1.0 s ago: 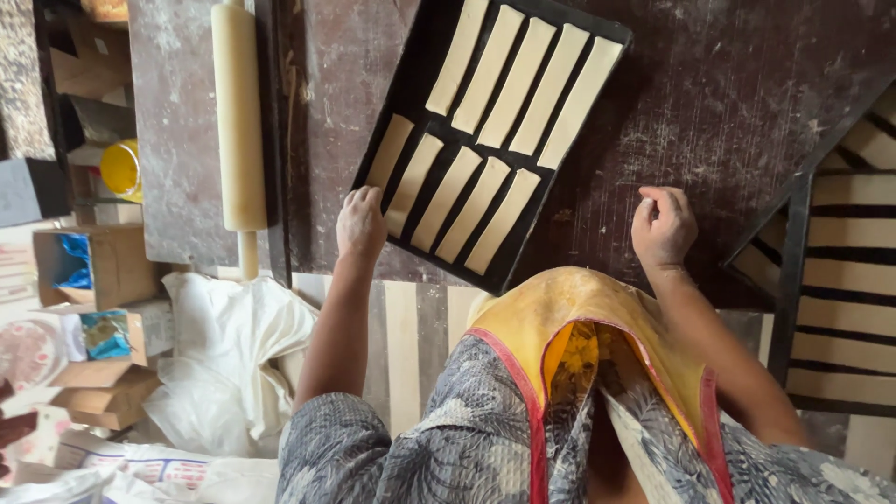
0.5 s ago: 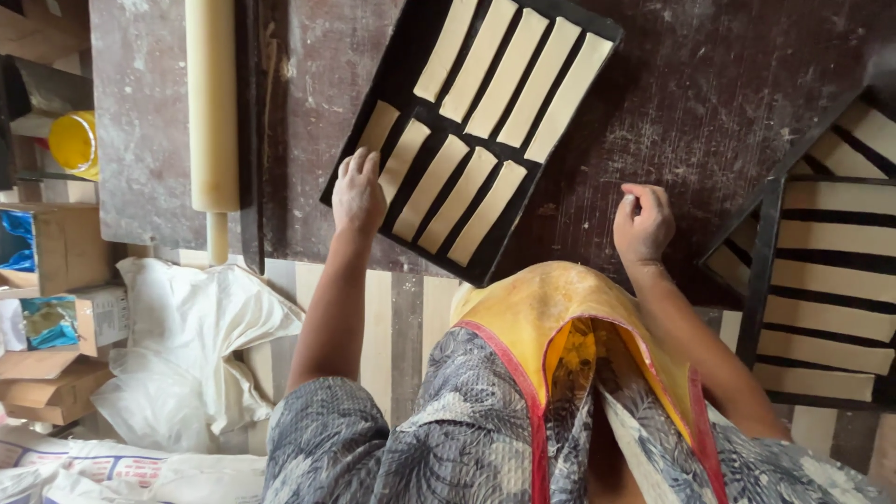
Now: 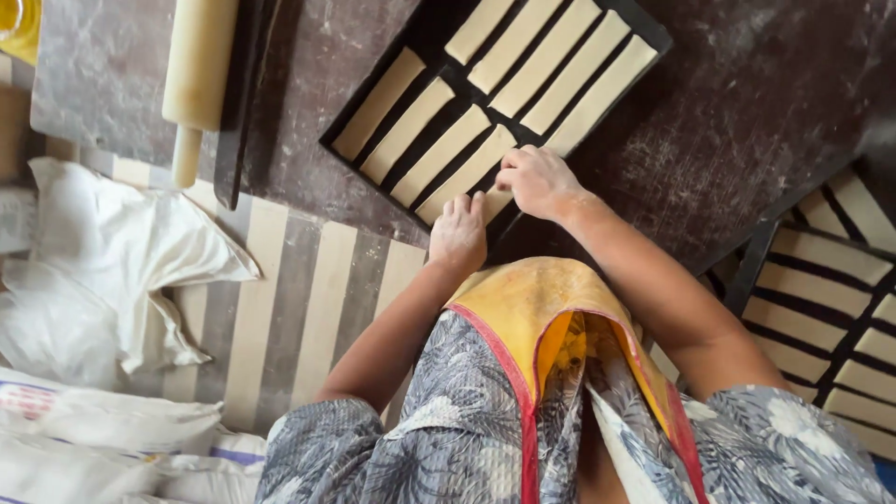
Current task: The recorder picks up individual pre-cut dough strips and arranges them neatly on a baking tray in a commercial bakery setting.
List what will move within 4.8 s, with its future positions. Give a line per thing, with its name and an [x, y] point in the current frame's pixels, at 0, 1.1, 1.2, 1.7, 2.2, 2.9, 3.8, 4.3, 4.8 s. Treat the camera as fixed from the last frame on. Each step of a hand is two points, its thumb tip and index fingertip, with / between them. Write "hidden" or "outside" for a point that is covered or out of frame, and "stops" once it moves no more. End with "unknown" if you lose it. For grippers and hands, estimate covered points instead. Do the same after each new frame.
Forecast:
pale dough strip: [496, 202] [500, 216] [504, 226] stops
pale dough strip: [466, 175] [466, 175] [480, 181] [484, 200] stops
pale dough strip: [440, 155] [440, 155] [440, 155] [449, 155] [498, 109] stops
pale dough strip: [480, 24] [480, 24] [480, 24] [480, 24] [494, 15] outside stops
pale dough strip: [514, 42] [514, 42] [514, 42] [514, 42] [514, 42] [536, 30] [552, 11] stops
pale dough strip: [575, 73] [575, 73] [575, 73] [575, 73] [575, 73] [575, 73] [575, 109] [584, 82] outside
left hand: [475, 232]/[477, 192] [476, 240]/[481, 225] [463, 223]/[468, 205] [433, 193]/[434, 171] [481, 77]/[455, 56] [498, 98]/[498, 72] [529, 130]/[532, 101] [546, 141]/[550, 115] [379, 197]/[341, 176]
right hand: [507, 184]/[502, 188] [509, 195]/[509, 204] [498, 183]/[494, 190] [486, 136]/[469, 131] [508, 5]/outside [563, 35]/outside [600, 73]/[619, 39] [635, 87]/[640, 61] [609, 226]/[609, 212]

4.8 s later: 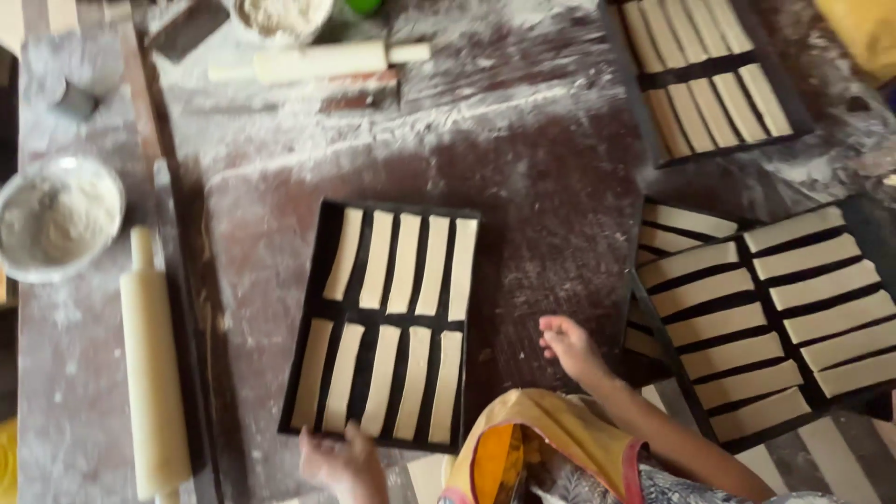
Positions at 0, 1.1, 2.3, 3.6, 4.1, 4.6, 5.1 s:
black baking tray with dough strips: [386, 322] [484, 285] outside [877, 312] outside outside outside
left hand: [353, 422]/[316, 424] [421, 388]/[411, 387] [518, 393]/[513, 380] [615, 347]/[610, 343] [786, 349]/[758, 346] [791, 351]/[763, 358] [768, 341]/[748, 350]
right hand: [548, 332]/[542, 321] [541, 340]/[542, 325] [837, 393]/[858, 398] outside outside outside outside

